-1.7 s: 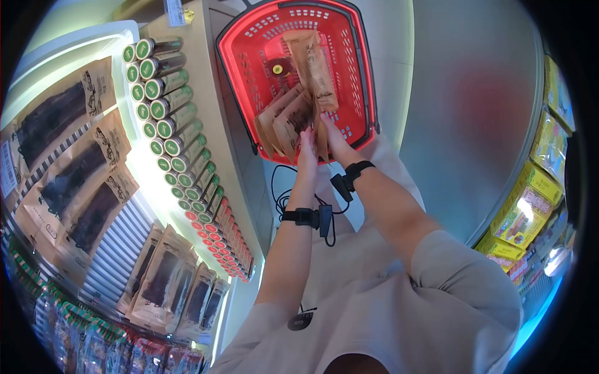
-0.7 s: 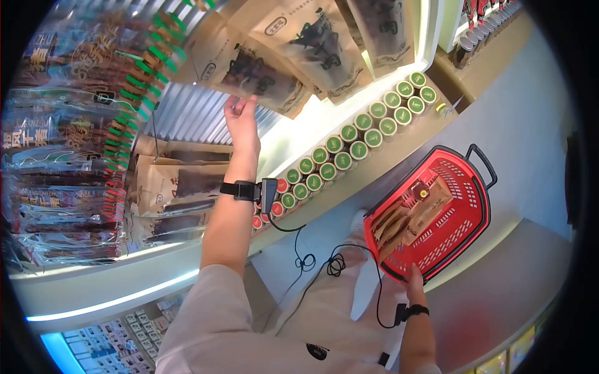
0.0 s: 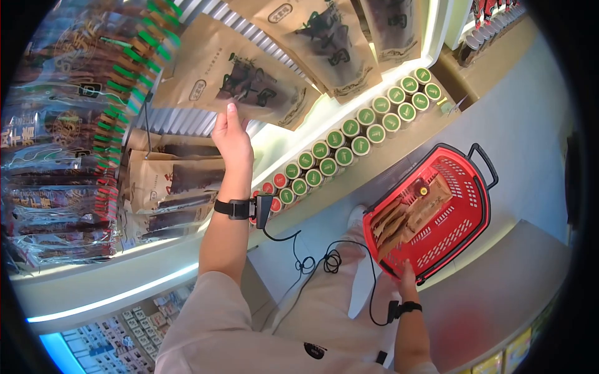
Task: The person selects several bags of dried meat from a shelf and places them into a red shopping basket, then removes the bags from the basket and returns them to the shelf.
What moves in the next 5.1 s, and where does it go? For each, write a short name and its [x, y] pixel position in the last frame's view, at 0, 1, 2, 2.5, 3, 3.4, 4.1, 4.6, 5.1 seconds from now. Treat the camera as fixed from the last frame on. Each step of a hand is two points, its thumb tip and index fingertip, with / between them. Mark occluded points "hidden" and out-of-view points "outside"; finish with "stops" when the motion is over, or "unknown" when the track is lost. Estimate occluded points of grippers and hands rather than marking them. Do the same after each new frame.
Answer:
brown paper bag of dried meat: [240, 79] [271, 120] hidden hidden hidden hidden [507, 350] [457, 311] [419, 263]
left hand: [230, 106]/[240, 110] [258, 154]/[268, 157] unknown

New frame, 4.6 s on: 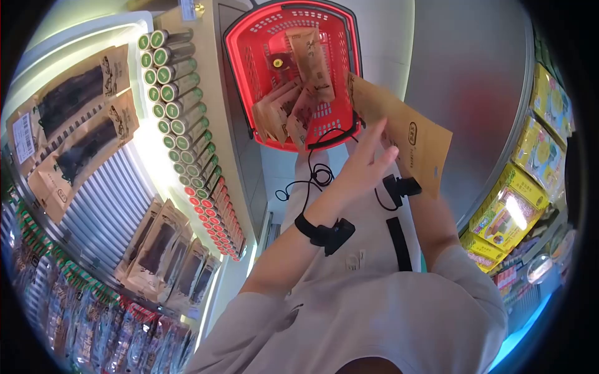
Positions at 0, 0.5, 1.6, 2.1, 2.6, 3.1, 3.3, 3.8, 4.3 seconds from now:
brown paper bag of dried meat: [401, 133] [327, 122] [305, 122] stops
brown paper bag of dried meat: [84, 151] [84, 151] [82, 150] [96, 167] [281, 120] [319, 104] [332, 102] [358, 102] [383, 117]
left hand: [394, 153]/[383, 118] [314, 128]/[317, 119] [82, 174]/[82, 171] [97, 203]/[96, 200] [243, 167]/[238, 162] [325, 157]/[325, 145] [345, 154]/[346, 140] [371, 144]/[375, 115] [379, 140]/[391, 110]
right hand: [377, 123]/[361, 122] [329, 114]/[322, 110] [322, 126]/[323, 126] [317, 133]/[319, 131] [248, 124]/[239, 119] [348, 106]/[332, 97] [370, 108]/[355, 98] [389, 114]/[378, 103] [385, 120]/[378, 107]

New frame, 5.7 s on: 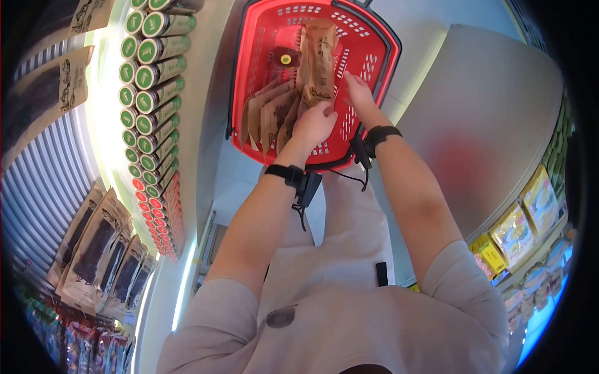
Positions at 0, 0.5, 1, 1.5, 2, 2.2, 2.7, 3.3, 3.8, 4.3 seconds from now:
brown paper bag of dried meat: [42, 105] [42, 105] [41, 85] [44, 114] [46, 165] [38, 188] [80, 156] [369, 134] [413, 139] [327, 154]
left hand: [335, 115]/[329, 105] [115, 141]/[110, 122] [22, 139]/[22, 138] [19, 176]/[23, 177] [26, 226]/[32, 224] [29, 244]/[34, 242] [106, 235]/[112, 238] [353, 226]/[360, 196] [380, 213]/[376, 171] [319, 146]/[329, 136]
right hand: [351, 71]/[347, 76] [318, 119]/[314, 120] [324, 141]/[320, 141] [309, 152]/[306, 153] [307, 141]/[304, 142] [301, 141]/[299, 141] [281, 144]/[284, 115] [381, 125]/[348, 117] [409, 133]/[378, 117] [338, 132]/[329, 121]

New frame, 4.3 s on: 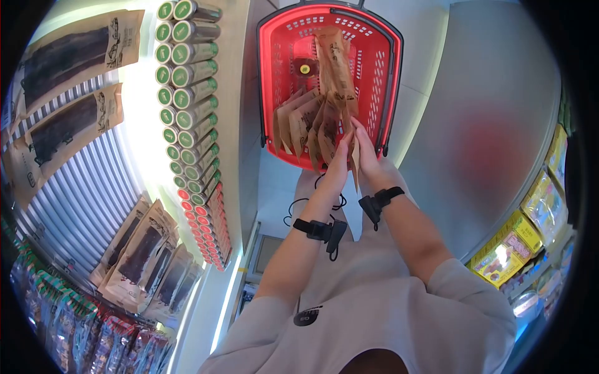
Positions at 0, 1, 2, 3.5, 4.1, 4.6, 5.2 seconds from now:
brown paper bag of dried meat: [353, 150] [332, 132] [332, 132] [332, 132] hidden hidden hidden
brown paper bag of dried meat: [64, 136] [48, 145] [59, 186] [426, 172] [329, 142] [308, 156] [308, 156]
brown dried meat bag with white price tag: [70, 58] [70, 58] [70, 58] [70, 58] [70, 58] [40, 75] [14, 120]
left hand: [342, 141]/[351, 132] [62, 159]/[62, 161] [87, 204]/[100, 209] [426, 195]/[403, 150] [310, 150]/[313, 143] [42, 99]/[42, 103] [189, 211]/[186, 202]
right hand: [359, 127]/[350, 119] [358, 127]/[359, 125] [340, 132]/[344, 123] [431, 133]/[401, 119] [341, 129]/[340, 126] [364, 138]/[367, 134] unknown

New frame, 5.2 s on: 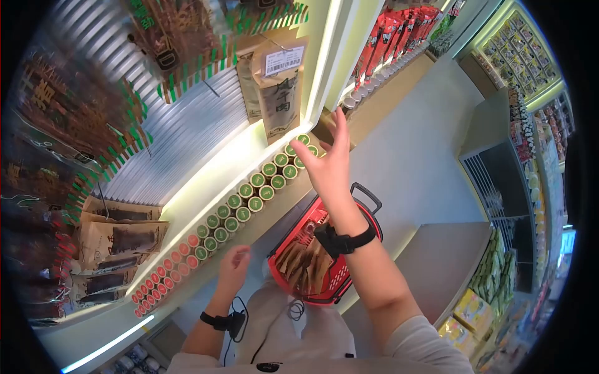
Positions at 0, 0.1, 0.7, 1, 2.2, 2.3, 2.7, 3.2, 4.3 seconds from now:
brown dried meat bag with white price tag: [281, 92] [281, 92] [274, 88] [278, 88] [117, 240] [119, 237] [115, 241] stops
left hand: [248, 256]/[247, 249] [240, 281]/[240, 277] [230, 297]/[232, 295] [235, 299]/[237, 297] [222, 306]/[225, 303] [221, 305]/[225, 303] [235, 299]/[234, 293] [259, 284]/[255, 280] [326, 287]/[321, 290]
right hand: [294, 147]/[340, 115] [278, 104]/[334, 75] [252, 73]/[308, 39] [263, 75]/[321, 37] [96, 275]/[75, 247] [96, 273]/[77, 244] [123, 287]/[107, 249] [285, 288]/[293, 274] [335, 298]/[335, 295]

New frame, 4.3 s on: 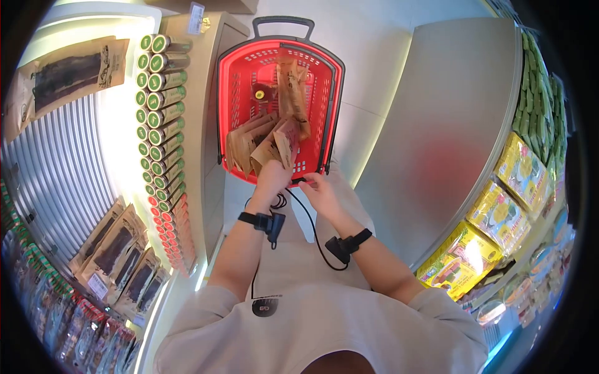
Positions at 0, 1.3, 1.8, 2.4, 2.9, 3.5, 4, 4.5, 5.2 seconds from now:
brown paper bag of dried meat: [67, 79] [67, 79] [60, 71] [51, 95] [203, 172] [255, 175] [333, 195] [291, 177] [290, 160]
left hand: [288, 171]/[287, 176] [127, 138]/[123, 133] [53, 105]/[53, 107] [39, 127]/[50, 131] [155, 212]/[144, 196] [284, 243]/[277, 217] [331, 221]/[307, 174] [277, 161]/[288, 152] [187, 149]/[184, 138]
right hand: [300, 185]/[304, 177] [276, 201]/[290, 189] [240, 250]/[250, 245] [220, 234]/[227, 216] [203, 169]/[206, 149] [293, 173]/[283, 157] [325, 162]/[313, 151] [297, 152]/[287, 150] [290, 145]/[291, 151]

